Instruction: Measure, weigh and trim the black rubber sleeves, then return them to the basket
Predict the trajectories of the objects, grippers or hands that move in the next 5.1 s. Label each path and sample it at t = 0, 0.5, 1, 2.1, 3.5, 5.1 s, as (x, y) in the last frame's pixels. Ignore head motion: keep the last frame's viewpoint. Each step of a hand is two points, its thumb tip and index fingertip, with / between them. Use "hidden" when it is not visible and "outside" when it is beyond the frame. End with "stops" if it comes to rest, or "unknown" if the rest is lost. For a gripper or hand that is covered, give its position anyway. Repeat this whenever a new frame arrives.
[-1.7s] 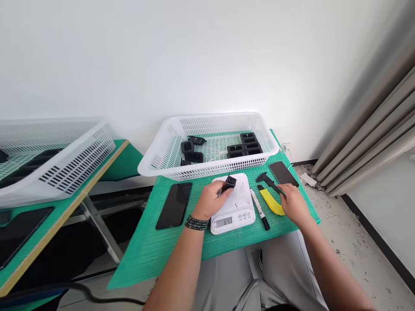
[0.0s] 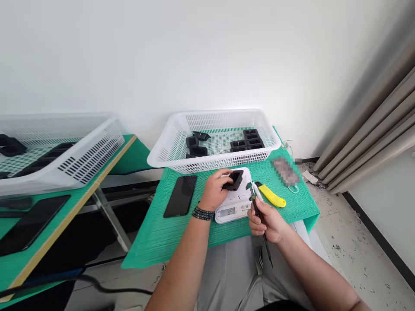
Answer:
black rubber sleeve: (233, 181) (246, 214) (248, 244) (273, 242) (302, 243) (248, 204)
black caliper: (257, 207) (267, 225) (275, 257) (283, 293) (323, 295) (294, 173)
left hand: (225, 186)/(233, 186) (243, 219)/(248, 219) (252, 255)/(243, 260) (280, 252)/(262, 224) (306, 250)/(297, 228) (246, 212)/(235, 201)
right hand: (256, 197)/(254, 213) (267, 216)/(264, 230) (278, 252)/(271, 262) (283, 280)/(275, 305) (322, 278)/(318, 310) (288, 175)/(292, 182)

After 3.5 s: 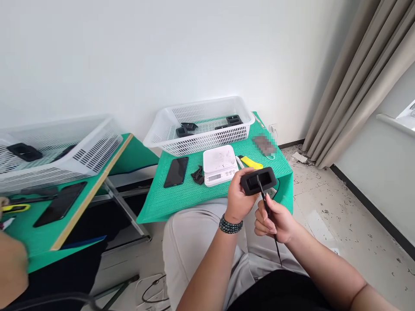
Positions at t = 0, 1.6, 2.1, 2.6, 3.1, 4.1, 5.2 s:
black rubber sleeve: (258, 181) (221, 165) (217, 167) (216, 170) (212, 166) (216, 172) (221, 174)
black caliper: (267, 206) (265, 143) (272, 146) (261, 135) (223, 170) (217, 187) (218, 189)
left hand: (262, 186)/(253, 171) (219, 170)/(211, 164) (213, 171)/(208, 167) (213, 174)/(207, 168) (207, 166)/(208, 164) (214, 169)/(217, 164) (214, 171)/(224, 170)
right hand: (265, 194)/(266, 217) (260, 145)/(265, 151) (265, 147)/(266, 151) (253, 138)/(258, 143) (226, 162)/(218, 181) (216, 179)/(220, 199) (218, 186)/(221, 202)

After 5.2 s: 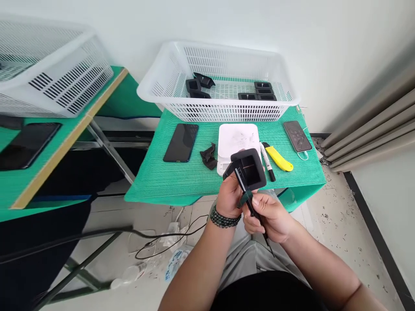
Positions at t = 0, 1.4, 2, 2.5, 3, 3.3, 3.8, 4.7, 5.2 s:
black rubber sleeve: (248, 169) (208, 165) (210, 164) (218, 167) (235, 171) (239, 175) (238, 184) (245, 230) (239, 210)
black caliper: (248, 198) (305, 120) (317, 125) (327, 129) (286, 179) (268, 196) (283, 195) (276, 226) (267, 219)
left hand: (242, 165)/(251, 163) (197, 168)/(191, 154) (198, 168)/(193, 154) (206, 167)/(204, 154) (223, 165)/(229, 157) (230, 168)/(236, 161) (228, 177)/(233, 169) (241, 216)/(243, 210) (232, 196)/(238, 196)
right hand: (252, 197)/(248, 216) (295, 128)/(296, 125) unknown

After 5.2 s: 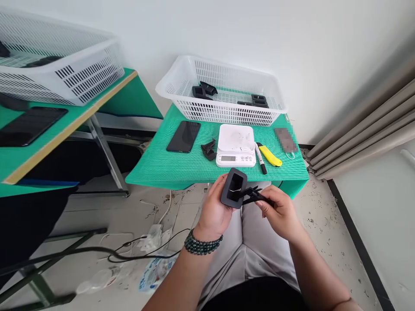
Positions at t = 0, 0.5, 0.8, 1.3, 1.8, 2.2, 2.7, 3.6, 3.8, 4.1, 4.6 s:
black rubber sleeve: (234, 188) (243, 167) (242, 150) (225, 153) (227, 154) (225, 157) (229, 157) (243, 156) (246, 159) (246, 161) (242, 159)
black caliper: (257, 196) (263, 170) (260, 151) (278, 138) (281, 142) (290, 146) (299, 157) (267, 162) (263, 163) (262, 164) (259, 166)
left hand: (229, 176)/(234, 177) (240, 156)/(238, 164) (236, 136)/(240, 143) (223, 144)/(223, 146) (225, 147)/(225, 147) (222, 149)/(223, 150) (225, 148)/(229, 152) (242, 161)/(235, 149) (242, 165)/(240, 152) (239, 167)/(240, 154) (242, 163)/(233, 152)
right hand: (256, 200)/(255, 204) (268, 175)/(262, 178) (262, 154)/(258, 157) (271, 144)/(275, 134) (276, 146)/(283, 132) (286, 152)/(292, 136) (295, 162)/(294, 149) (265, 162)/(269, 176) (261, 164)/(263, 175) (261, 167)/(258, 174) (253, 171)/(250, 170)

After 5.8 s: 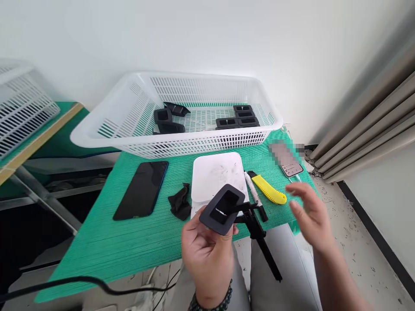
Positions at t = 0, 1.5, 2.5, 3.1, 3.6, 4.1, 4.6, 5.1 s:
black rubber sleeve: (222, 209) (228, 209) (224, 210) (238, 216) (242, 215) stops
black caliper: (255, 229) (259, 229) (257, 227) (263, 222) (265, 222) stops
left hand: (232, 218)/(212, 212) (236, 219)/(217, 213) (234, 218)/(214, 215) (242, 225)/(227, 223) (240, 227)/(232, 220) (242, 228)/(236, 221) stops
right hand: (286, 199)/(283, 188) (288, 178)/(294, 163) (273, 225)/(267, 215) (261, 230)/(264, 241) (264, 228)/(271, 240) (266, 227)/(276, 241) (269, 228)/(263, 235) (269, 231)/(262, 235)

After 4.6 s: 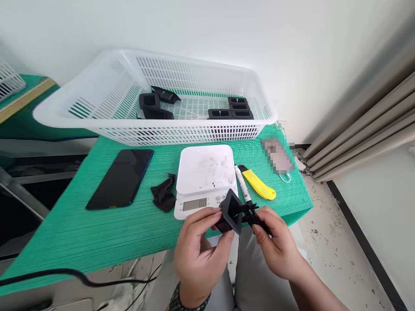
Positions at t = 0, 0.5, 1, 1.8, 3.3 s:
black rubber sleeve: (229, 213) (230, 212) (236, 215) (234, 214) (252, 251)
black caliper: (254, 218) (254, 218) (258, 218) (256, 222) (269, 207)
left hand: (228, 222)/(222, 217) (228, 223)/(223, 215) (230, 224)/(228, 216) (236, 220)/(227, 206) (237, 253)/(252, 233)
right hand: (255, 224)/(248, 230) (255, 226)/(247, 231) (255, 224)/(259, 237) (253, 228)/(254, 238) (263, 210)/(253, 212)

